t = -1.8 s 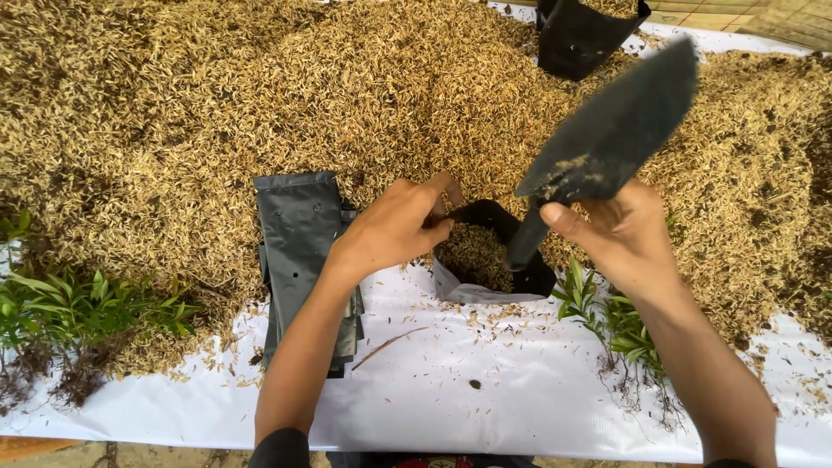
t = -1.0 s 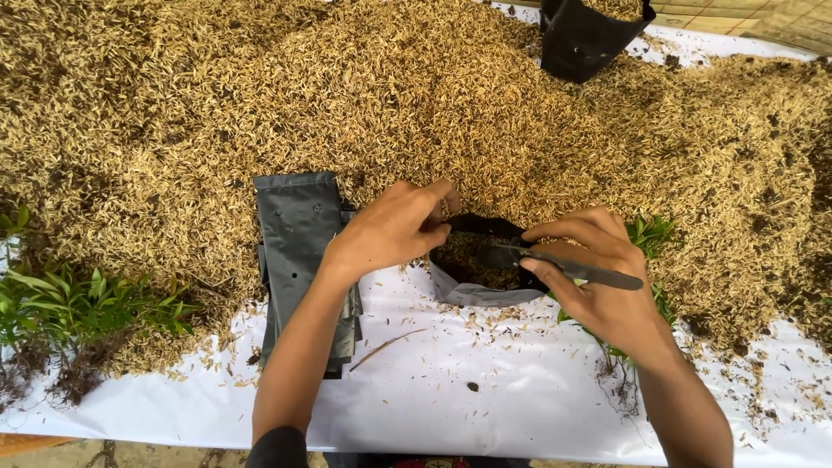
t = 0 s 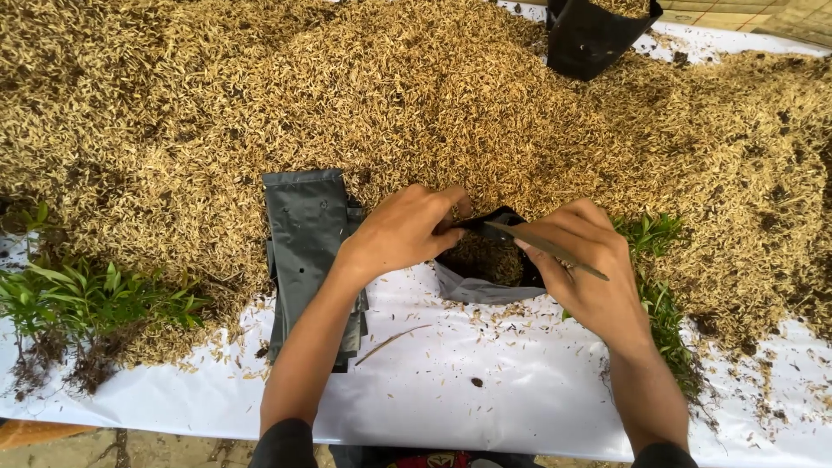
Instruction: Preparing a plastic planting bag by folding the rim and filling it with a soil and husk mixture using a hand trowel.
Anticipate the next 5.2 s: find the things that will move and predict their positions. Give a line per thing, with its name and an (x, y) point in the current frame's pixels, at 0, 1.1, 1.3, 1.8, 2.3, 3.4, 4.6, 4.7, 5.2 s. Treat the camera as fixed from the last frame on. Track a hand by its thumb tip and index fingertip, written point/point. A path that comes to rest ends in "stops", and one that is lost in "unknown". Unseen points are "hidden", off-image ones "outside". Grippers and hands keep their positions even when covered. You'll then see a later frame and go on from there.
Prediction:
dark hand trowel: (530, 242) (527, 214) (505, 216) (513, 256) (545, 241) (547, 248) (538, 246) (533, 250) (551, 230)
left hand: (450, 237)/(463, 199) (453, 219)/(458, 217) (447, 220)/(451, 218) (448, 217)/(449, 216) (467, 283)/(469, 269) (461, 253)/(452, 243) (452, 308)/(448, 304) (449, 308)/(448, 302) (466, 254)/(466, 238)
right hand: (524, 245)/(515, 238) (515, 225)/(531, 211) (494, 233)/(488, 195) (503, 267)/(518, 278) (532, 244)/(544, 256) (541, 263)/(532, 254) (526, 256)/(518, 244) (524, 257)/(504, 244) (549, 235)/(541, 222)

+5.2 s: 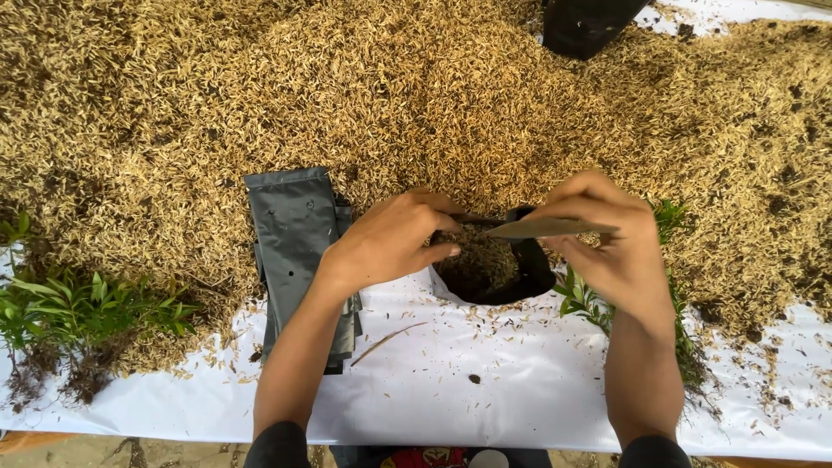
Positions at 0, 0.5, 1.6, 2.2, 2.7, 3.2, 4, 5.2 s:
dark hand trowel: (543, 227) (595, 89) (549, 131) (539, 127) (595, 206) (590, 237) (514, 232) (520, 272)
open black plastic planting bag: (490, 260) (487, 261) (488, 257) (490, 266) (485, 273) (484, 264) (481, 268) (469, 262)
left hand: (457, 253)/(457, 236) (450, 246)/(448, 233) (445, 244)/(457, 232) (472, 251)/(478, 237) (489, 219)/(487, 227) (482, 218)/(464, 249) (453, 220)/(467, 216) (448, 224)/(477, 216)
right hand: (541, 232)/(532, 220) (590, 151)/(585, 92) (569, 143)/(566, 121) (564, 155)/(558, 135) (628, 237)/(610, 204) (610, 211)/(629, 206) (488, 256)/(485, 235) (518, 279)/(507, 278)

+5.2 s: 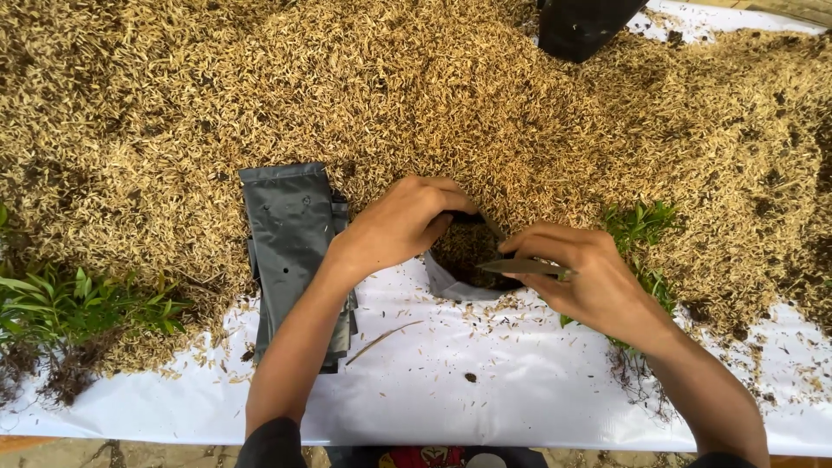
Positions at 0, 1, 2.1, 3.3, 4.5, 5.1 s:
dark hand trowel: (520, 268) (523, 268) (592, 130) (559, 123) (574, 235) (582, 187)
open black plastic planting bag: (468, 257) (468, 256) (486, 257) stops
left hand: (448, 219)/(477, 211) (441, 242)/(479, 214) (455, 243)/(471, 218) (461, 250)/(480, 238) (465, 221)/(464, 196) (448, 220)/(451, 223)
right hand: (517, 275)/(507, 274) (490, 273)/(496, 273) (614, 151)/(617, 130) (572, 123)/(573, 116) (584, 216)/(604, 207) (525, 227)/(523, 202)

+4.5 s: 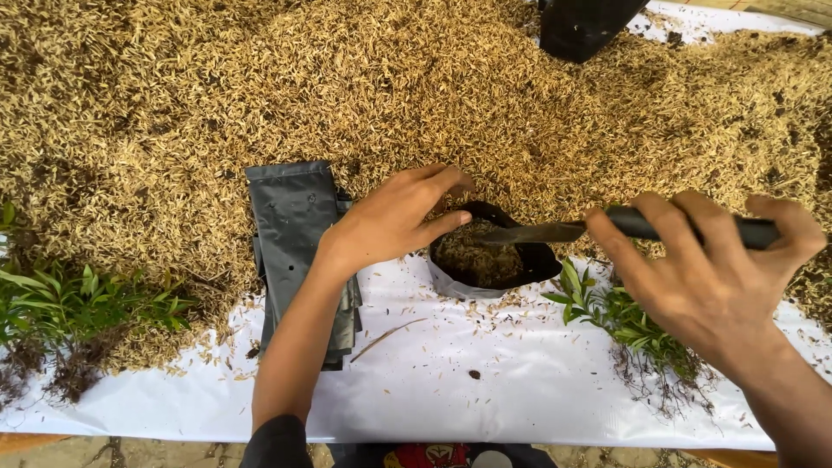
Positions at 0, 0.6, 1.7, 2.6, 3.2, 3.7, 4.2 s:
dark hand trowel: (578, 230) (587, 181) (550, 265) (523, 270) (534, 254) (652, 108) (602, 122)
left hand: (470, 218)/(470, 193) (452, 217)/(456, 220) (463, 238)/(473, 218) (427, 284)/(436, 279) (444, 261)/(432, 254) (465, 251)/(453, 239) (468, 248)/(449, 231)
right hand: (589, 212)/(609, 202) (531, 221)/(529, 197) (537, 270)/(539, 266) (509, 261)/(502, 264) (526, 251)/(520, 252) (665, 104)/(643, 110) (628, 134)/(653, 126)

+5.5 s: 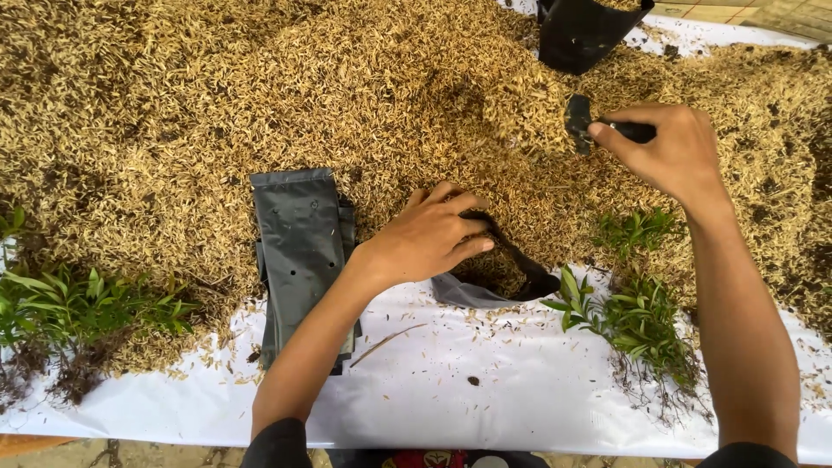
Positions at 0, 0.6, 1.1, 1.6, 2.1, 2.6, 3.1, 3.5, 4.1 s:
dark hand trowel: (580, 124) (587, 230) (610, 227) (544, 192) (534, 239) (532, 245) (533, 264) (539, 278) (521, 272)
open black plastic planting bag: (493, 265) (489, 268) (489, 260) (491, 261) (481, 263) (480, 266) (485, 262) (480, 263) (472, 261)
left hand: (490, 249)/(487, 240) (476, 211)/(470, 221) (465, 234)/(454, 228) (457, 222)/(454, 224) (455, 225)/(461, 217) (454, 226)/(461, 218) (451, 222)/(459, 219) (455, 217)/(451, 225) (436, 274)/(460, 194)
right hand: (594, 128)/(605, 118) (604, 249)/(619, 216) (617, 213)/(650, 203) (575, 231)/(572, 216) (523, 250)/(519, 238) (510, 247)/(510, 242) (528, 252)/(524, 262) (536, 274)/(523, 251) (499, 272)/(506, 279)

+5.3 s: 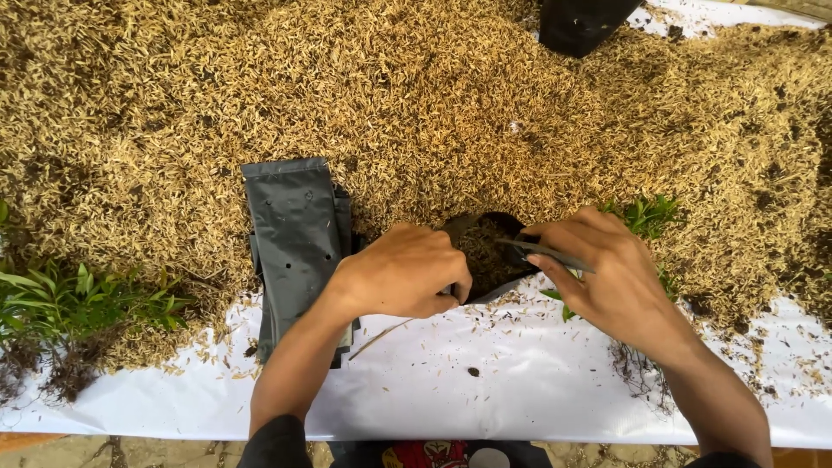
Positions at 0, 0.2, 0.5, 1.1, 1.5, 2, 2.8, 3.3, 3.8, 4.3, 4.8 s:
dark hand trowel: (539, 251) (544, 245) (522, 243) (513, 280) (568, 257) (557, 257) (582, 122) (576, 114) (525, 126) (538, 128) (584, 130)
left hand: (454, 292)/(459, 301) (450, 278)/(453, 288) (441, 276)/(441, 290) (433, 295)/(441, 294) (450, 277)/(460, 273) (436, 213)/(451, 216) (453, 226)/(463, 223) (452, 224)/(457, 215) (440, 224)/(451, 214) (440, 226)/(449, 215) (490, 244)/(496, 215)
right hand: (537, 256)/(529, 239) (534, 247)/(529, 221) (518, 239)/(504, 226) (500, 266)/(497, 275) (540, 268)/(547, 267) (535, 263)/(538, 263) (598, 138)/(589, 134) (601, 122)/(615, 113) (541, 135)/(542, 123) (552, 144)/(552, 133) (600, 144)/(602, 127)

